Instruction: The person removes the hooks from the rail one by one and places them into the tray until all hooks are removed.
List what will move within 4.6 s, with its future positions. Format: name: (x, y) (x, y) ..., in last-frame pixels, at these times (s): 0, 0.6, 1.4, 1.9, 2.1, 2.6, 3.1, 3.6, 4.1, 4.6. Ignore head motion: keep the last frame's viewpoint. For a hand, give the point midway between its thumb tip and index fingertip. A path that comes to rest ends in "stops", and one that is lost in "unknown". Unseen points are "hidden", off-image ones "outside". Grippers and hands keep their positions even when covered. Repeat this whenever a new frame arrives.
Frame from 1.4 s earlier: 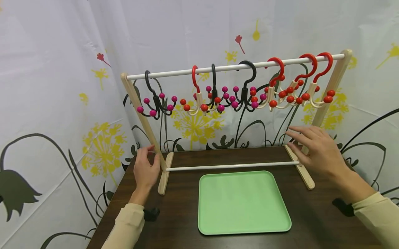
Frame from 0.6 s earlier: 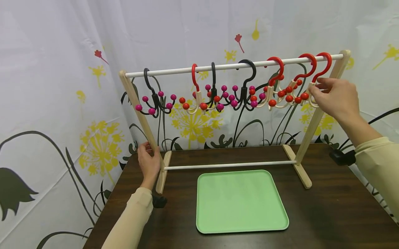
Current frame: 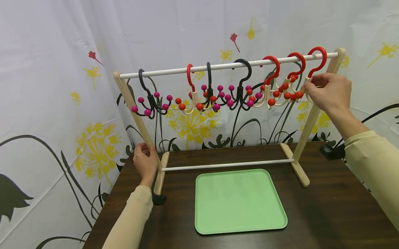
red and cream hook with red balls: (308, 82) (320, 80) (328, 109) (287, 155) (277, 163) (264, 174) (260, 176) stops
right hand: (298, 81) (309, 79) (315, 106) (279, 153) (268, 162) (256, 171) (252, 171) (252, 172) (261, 167) (288, 118)

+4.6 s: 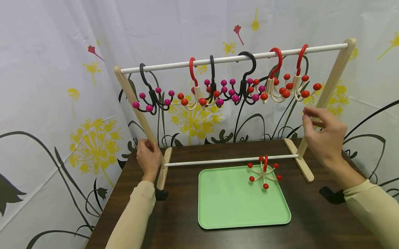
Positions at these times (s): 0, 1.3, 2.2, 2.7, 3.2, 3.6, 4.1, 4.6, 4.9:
red and cream hook with red balls: (297, 81) (298, 81) (307, 74) (322, 74) (316, 113) (293, 166) (277, 187) (272, 188) (269, 187)
right hand: (294, 113) (288, 78) (298, 67) (313, 68) (304, 112) (283, 163) (268, 184) (263, 186) (262, 185)

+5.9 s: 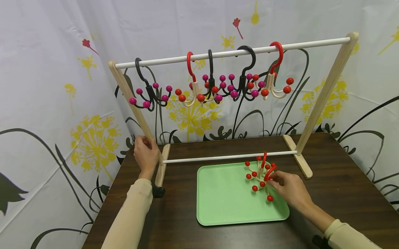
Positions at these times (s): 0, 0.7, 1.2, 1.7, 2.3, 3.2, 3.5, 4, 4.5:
red and cream hook with red balls: (271, 78) (271, 78) (271, 78) (271, 79) (272, 78) (283, 72) (289, 82) (289, 141) (280, 197)
right hand: (259, 180) (281, 151) (281, 81) (261, 77) (262, 81) (272, 74) (278, 87) (278, 143) (270, 197)

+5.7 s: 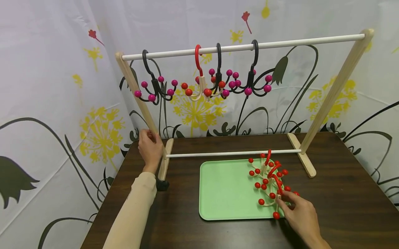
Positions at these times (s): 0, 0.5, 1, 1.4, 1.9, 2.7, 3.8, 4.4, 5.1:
black hook with magenta balls: (251, 76) (251, 76) (251, 76) (251, 76) (251, 76) (252, 76) (267, 105) (240, 152) (242, 167)
right hand: (268, 195) (271, 195) (284, 165) (267, 104) (248, 78) (244, 78) (255, 106) (229, 154) (233, 166)

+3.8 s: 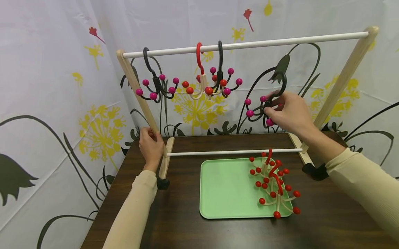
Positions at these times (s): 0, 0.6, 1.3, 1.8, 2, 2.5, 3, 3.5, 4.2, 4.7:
black hook with magenta balls: (269, 104) (241, 151) (243, 166) (245, 170) stops
right hand: (256, 104) (230, 152) (234, 165) (235, 168) (239, 166) (243, 155) (238, 88) (212, 70) (212, 71) (212, 67)

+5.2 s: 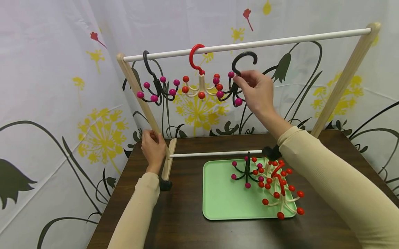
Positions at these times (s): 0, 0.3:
right hand: (227, 78) (233, 85)

